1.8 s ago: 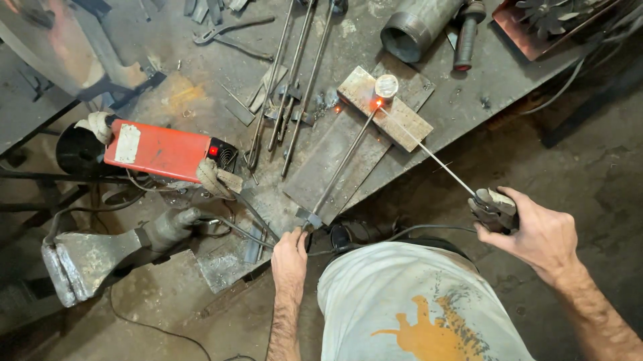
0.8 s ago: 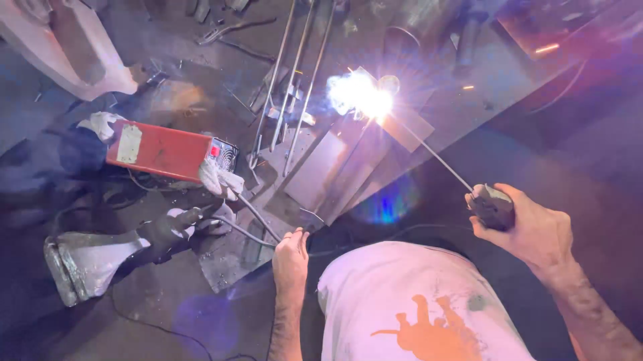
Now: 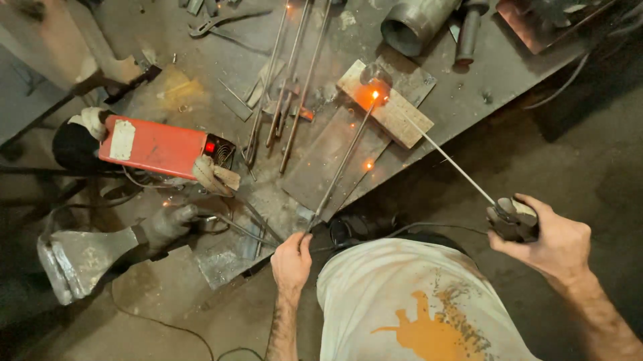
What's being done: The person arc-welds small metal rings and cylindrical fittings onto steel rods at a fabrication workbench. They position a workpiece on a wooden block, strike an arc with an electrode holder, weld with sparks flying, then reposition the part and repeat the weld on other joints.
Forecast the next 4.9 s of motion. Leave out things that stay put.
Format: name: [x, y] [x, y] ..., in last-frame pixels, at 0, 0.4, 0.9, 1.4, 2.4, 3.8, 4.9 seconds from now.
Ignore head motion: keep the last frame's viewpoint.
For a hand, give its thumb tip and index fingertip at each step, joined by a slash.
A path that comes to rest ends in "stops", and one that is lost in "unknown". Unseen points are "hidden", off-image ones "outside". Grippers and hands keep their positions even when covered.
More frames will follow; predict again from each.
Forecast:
electrode holder with welding electrode: [513, 220] [500, 208] [491, 200] [487, 198] [484, 197] [490, 207] [487, 196]
right hand: [492, 230]/[521, 195] [481, 223]/[510, 185] [473, 215]/[498, 177] [470, 213]/[495, 175] [468, 216]/[495, 176] [471, 217]/[499, 178] [469, 213]/[496, 172]

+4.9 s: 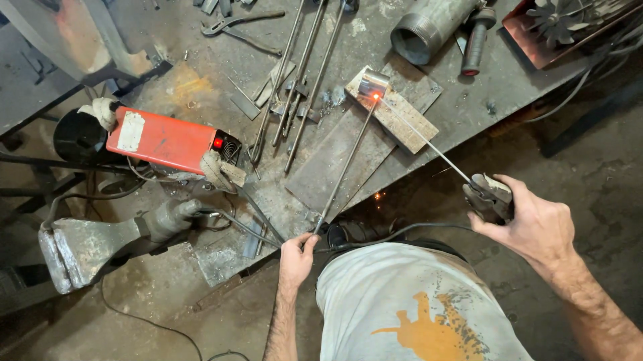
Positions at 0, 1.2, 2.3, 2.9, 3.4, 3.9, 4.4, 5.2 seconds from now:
steel rod with cylindrical fitting: [349, 158] [349, 158] [348, 162] [345, 162] [345, 166] [349, 161] [332, 167] [345, 163]
electrode holder with welding electrode: [490, 199] [488, 196] [492, 199] [510, 202] [529, 203] [518, 239] [493, 230] [486, 214]
left hand: [314, 236]/[314, 236] [315, 236]/[315, 236] [314, 239]/[313, 239] [316, 239]/[308, 241] [314, 251]/[313, 252] [323, 251]/[332, 258] [317, 248]/[334, 256] [320, 245]/[332, 260]
right hand: [472, 215]/[499, 176] [469, 216]/[495, 175] [474, 215]/[500, 176] [484, 213]/[516, 177] [501, 211]/[540, 187] [519, 246]/[499, 229] [489, 246]/[504, 227] [487, 233]/[503, 213]

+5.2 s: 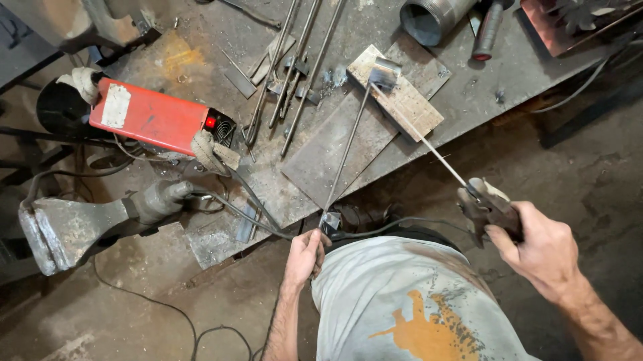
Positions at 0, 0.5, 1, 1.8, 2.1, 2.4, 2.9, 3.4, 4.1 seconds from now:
electrode holder with welding electrode: [491, 210] [488, 203] [488, 200] [489, 196] [488, 196] [487, 194] [492, 199] [495, 196] [489, 196]
right hand: [491, 228]/[510, 210] [487, 221]/[508, 204] [486, 219]/[509, 202] [489, 215]/[509, 196] [488, 216]/[509, 196] [487, 216]/[507, 195] [493, 219]/[512, 198] [495, 217]/[517, 195] [488, 215]/[509, 196]

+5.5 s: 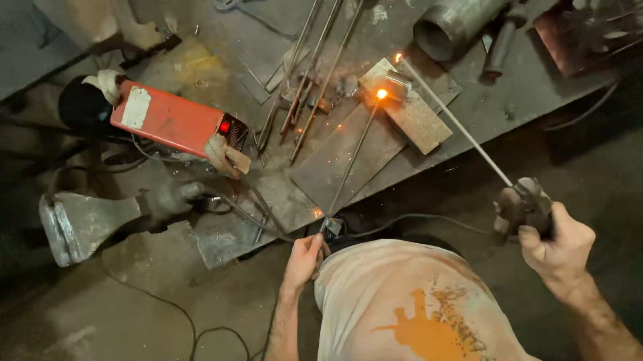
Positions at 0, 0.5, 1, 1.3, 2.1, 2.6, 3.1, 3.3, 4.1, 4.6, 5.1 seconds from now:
steel rod with cylindrical fitting: [354, 156] [353, 157] [355, 149] [347, 144] [361, 154] [355, 152] [306, 128] [311, 103] [334, 68] [349, 61] [349, 61]
electrode holder with welding electrode: [524, 210] [562, 215] [592, 223] [598, 227] [599, 226] [593, 235] [526, 206] [497, 205] [485, 196] [454, 187] [443, 198]
left hand: [319, 234]/[326, 254] [318, 235]/[324, 258] [319, 246]/[322, 265] [311, 250]/[313, 270] [307, 262]/[301, 274] [305, 257]/[293, 272] [293, 235]/[295, 248] [293, 198]/[295, 204] [316, 134]/[311, 137] [168, 166]/[156, 162] [222, 118]/[211, 114]
right hand: [516, 221]/[534, 202] [576, 221]/[547, 223] [617, 230]/[570, 234] [633, 233]/[573, 232] [634, 231]/[568, 232] [640, 244]/[567, 240] [506, 226]/[513, 212] [479, 220]/[493, 208] [474, 220]/[483, 208] [440, 188]/[447, 173] [430, 219]/[446, 189]

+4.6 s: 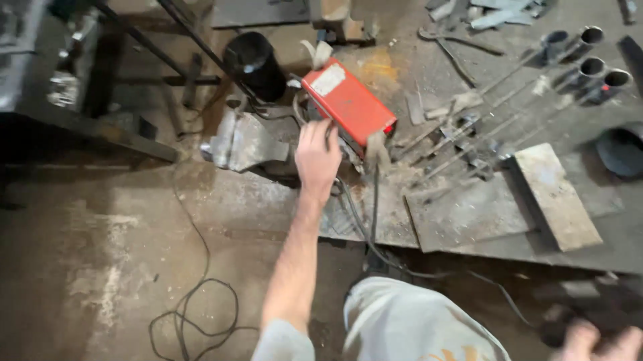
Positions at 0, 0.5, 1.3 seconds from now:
electrode holder with welding electrode: [591, 311] [576, 314] [205, 85]
left hand: [340, 134]/[333, 125] [393, 124]/[388, 115] [210, 131]/[216, 138]
right hand: [575, 303]/[587, 294] [550, 324]/[581, 308] [347, 227]/[342, 188]

